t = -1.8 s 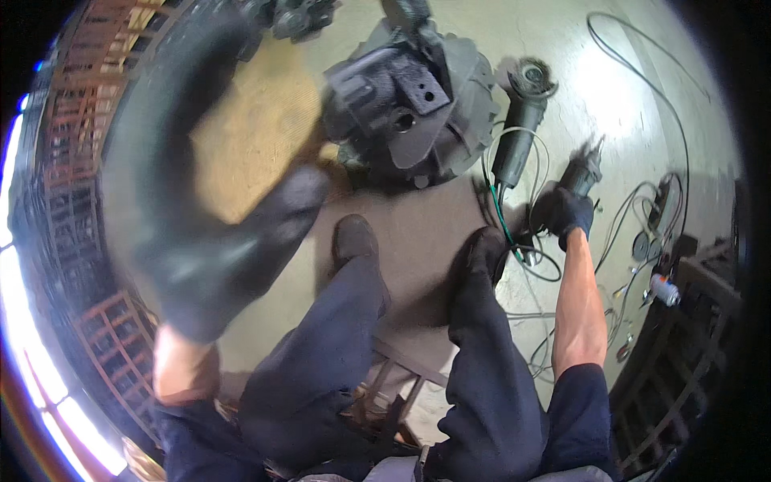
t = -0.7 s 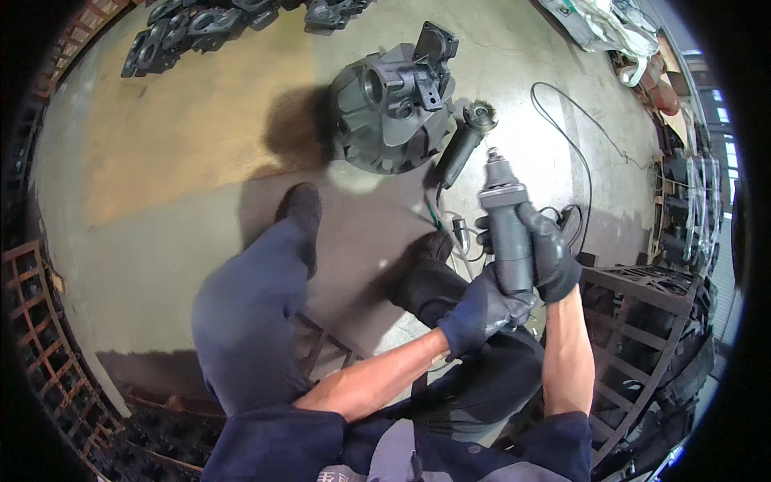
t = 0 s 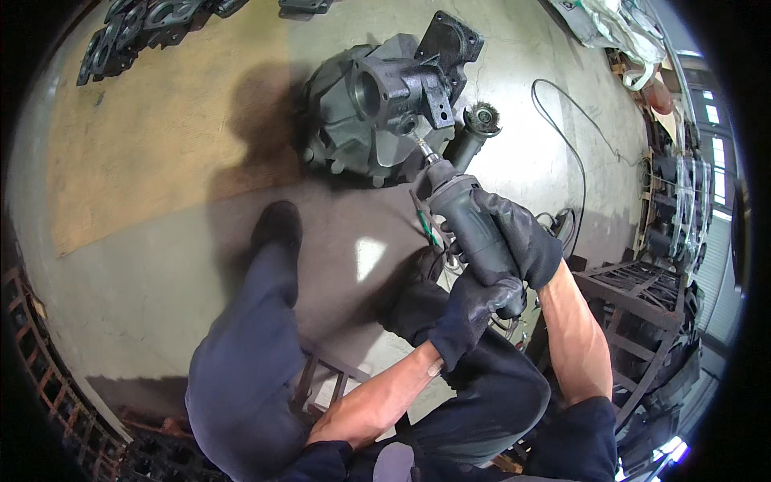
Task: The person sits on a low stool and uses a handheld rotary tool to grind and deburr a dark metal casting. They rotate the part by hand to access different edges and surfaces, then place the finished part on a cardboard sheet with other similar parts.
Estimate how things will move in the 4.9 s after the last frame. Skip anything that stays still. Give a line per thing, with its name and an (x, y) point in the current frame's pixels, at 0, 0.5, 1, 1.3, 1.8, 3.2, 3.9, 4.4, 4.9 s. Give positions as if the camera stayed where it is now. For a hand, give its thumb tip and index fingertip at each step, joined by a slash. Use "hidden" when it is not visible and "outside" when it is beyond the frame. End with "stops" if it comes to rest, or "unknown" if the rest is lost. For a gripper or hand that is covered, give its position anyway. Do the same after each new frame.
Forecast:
dark straight die grinder: (471, 224) (469, 210) (468, 208) (466, 205) (464, 202) (463, 218) (499, 235) (503, 210) (506, 206)
dark flanged metal casting: (412, 87) (412, 87) (412, 87) (412, 87) (412, 87) (412, 87) (434, 95) (397, 70) (402, 91)
left hand: (509, 288)/(513, 276) (514, 264)/(516, 258) (518, 262)/(519, 252) (521, 258)/(519, 252) (518, 249)/(519, 248) (531, 286)/(527, 287) (468, 76)/(490, 54) (430, 108)/(424, 96) (427, 70)/(411, 58)
right hand: (481, 203)/(464, 209) (480, 173)/(461, 185) (471, 181)/(456, 180) (475, 171)/(456, 164) (469, 171)/(454, 167) (514, 197)/(481, 203) (498, 219)/(493, 223) (499, 200)/(503, 201) (456, 240)/(455, 240)

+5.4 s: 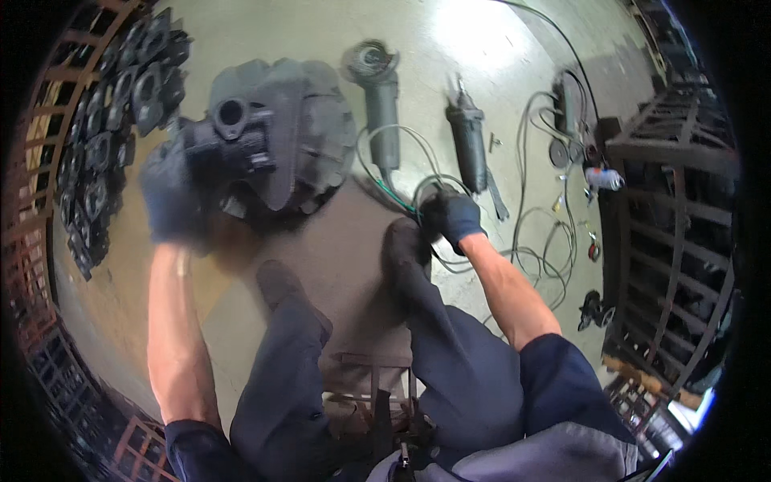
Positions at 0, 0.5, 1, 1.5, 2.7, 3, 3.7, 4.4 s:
dark flanged metal casting: (223, 145) (244, 133) (242, 135) (244, 141) (233, 139) (241, 137) (269, 135) (238, 137)
small cylindrical metal flashlight: (434, 214) (436, 166) (237, 87) (213, 106) (167, 118) (156, 119) hidden hidden
left hand: (215, 158)/(209, 138) (212, 114)/(210, 129) (213, 112)/(211, 125) (218, 115)/(217, 129) (213, 119)/(216, 129) (214, 120)/(217, 129) (232, 121)/(244, 106) (229, 109)/(235, 93)
right hand: (434, 212)/(437, 206) (433, 163)/(437, 151) (257, 101)/(264, 66) (247, 111)/(240, 78) (207, 87)/(218, 103) (201, 94)/(229, 105) (226, 83)/(220, 84) (218, 68)/(239, 85)

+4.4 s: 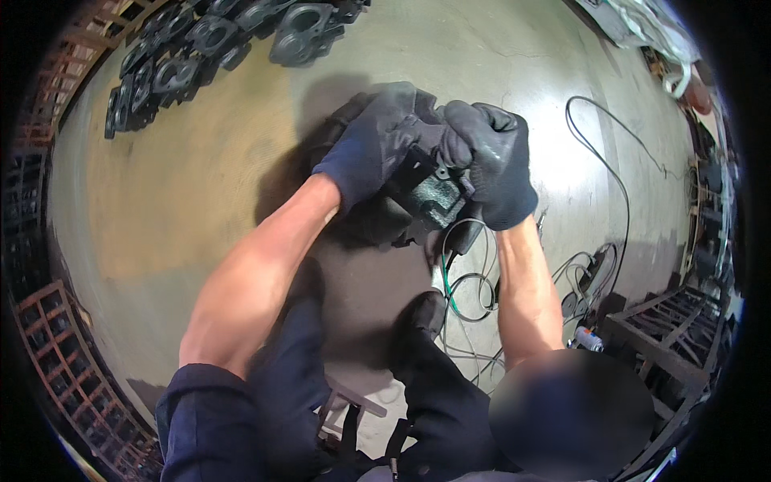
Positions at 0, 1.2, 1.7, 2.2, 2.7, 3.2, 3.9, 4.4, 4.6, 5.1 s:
dark flanged metal casting: (424, 181) (435, 184) (445, 183) (445, 206) (414, 195) (431, 190) (394, 187) (379, 189) (383, 191) (387, 172)
small cylindrical metal flashlight: hidden (480, 302) (453, 334) stops
left hand: (408, 133)/(421, 123) (402, 149)/(405, 151) (449, 198)/(428, 183) (464, 177)/(462, 177) (424, 148)/(420, 158) (442, 158)/(420, 159) (406, 143)/(388, 139) (441, 183)/(440, 158) (430, 171)/(432, 154) (421, 137)/(418, 131)
right hand: (452, 109)/(462, 145) (477, 287)/(472, 305) (472, 263)/(466, 266) (463, 235)/(458, 218) (448, 242)/(452, 208) (440, 217)/(452, 190) (423, 219)/(417, 202) (385, 220)/(384, 213) (377, 227)/(364, 217) (359, 264)/(349, 271)

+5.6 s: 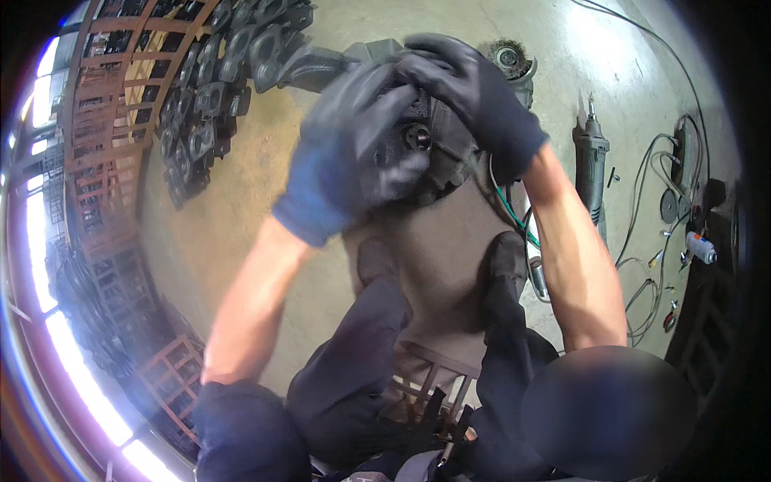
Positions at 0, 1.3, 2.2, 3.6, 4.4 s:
dark straight die grinder: (590, 169) (590, 169) (590, 169) (498, 234) (458, 221)
dark flanged metal casting: (379, 114) (371, 95) (384, 89) stops
left hand: (417, 148)/(403, 83) (338, 86)/(335, 72) (345, 64)/(362, 53) (552, 302)/(547, 289) (515, 269)/(515, 259)
right hand: (412, 84)/(414, 55) (409, 80)/(418, 84) (550, 160)/(543, 160) (517, 274)/(513, 221) (467, 204)/(441, 198)

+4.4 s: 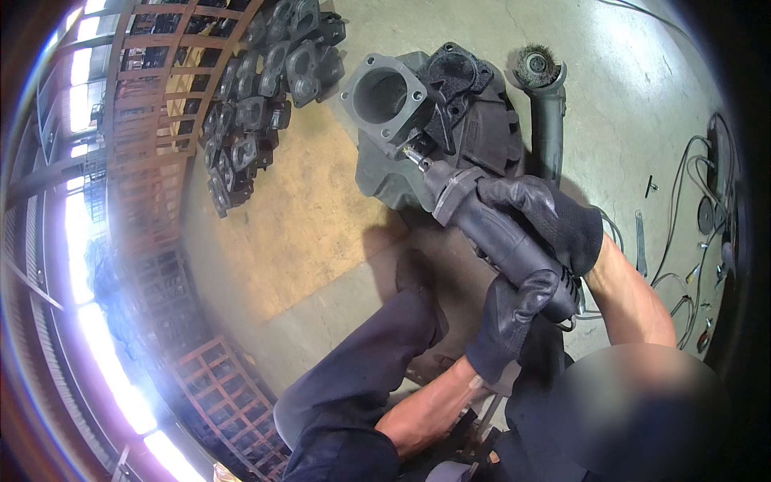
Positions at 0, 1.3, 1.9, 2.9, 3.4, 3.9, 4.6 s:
dark straight die grinder: (494, 235) (501, 232) (497, 231) (614, 255) (642, 216) (636, 191) (612, 198)
left hand: (547, 286)/(548, 275) (557, 272)/(559, 269) (547, 268)/(560, 269) (603, 324)/(604, 315) (448, 90)/(435, 37) (383, 94)/(379, 54) (358, 81)/(351, 83)
right hand: (497, 218)/(472, 212) (485, 204)/(455, 181) (493, 179)/(468, 179) (634, 242)/(605, 233) (636, 191)/(636, 192) (636, 198)/(641, 198) (570, 277)/(576, 273)

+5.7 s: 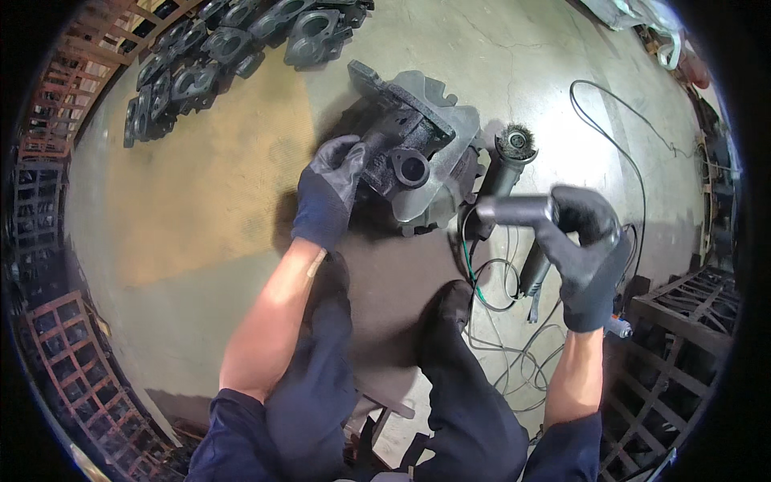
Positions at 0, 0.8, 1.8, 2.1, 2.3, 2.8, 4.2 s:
dark flanged metal casting: (392, 145) (405, 136) (405, 139) (407, 137) (404, 137) (404, 134) (397, 128)
small cylindrical metal flashlight: (517, 211) (396, 161) (391, 164) (373, 161) (368, 156) (391, 157) (378, 119)
left hand: (361, 153)/(356, 142) (380, 153)/(378, 145) (378, 153)/(377, 144) (380, 154)/(377, 145) (377, 156)/(373, 148) (377, 159)/(376, 146) (406, 112)/(395, 76)
right hand: (544, 223)/(554, 196) (438, 170)/(443, 134) (418, 169)/(435, 140) (413, 131)/(413, 147) (404, 126)/(410, 160) (409, 145)/(426, 146) (387, 115)/(395, 84)

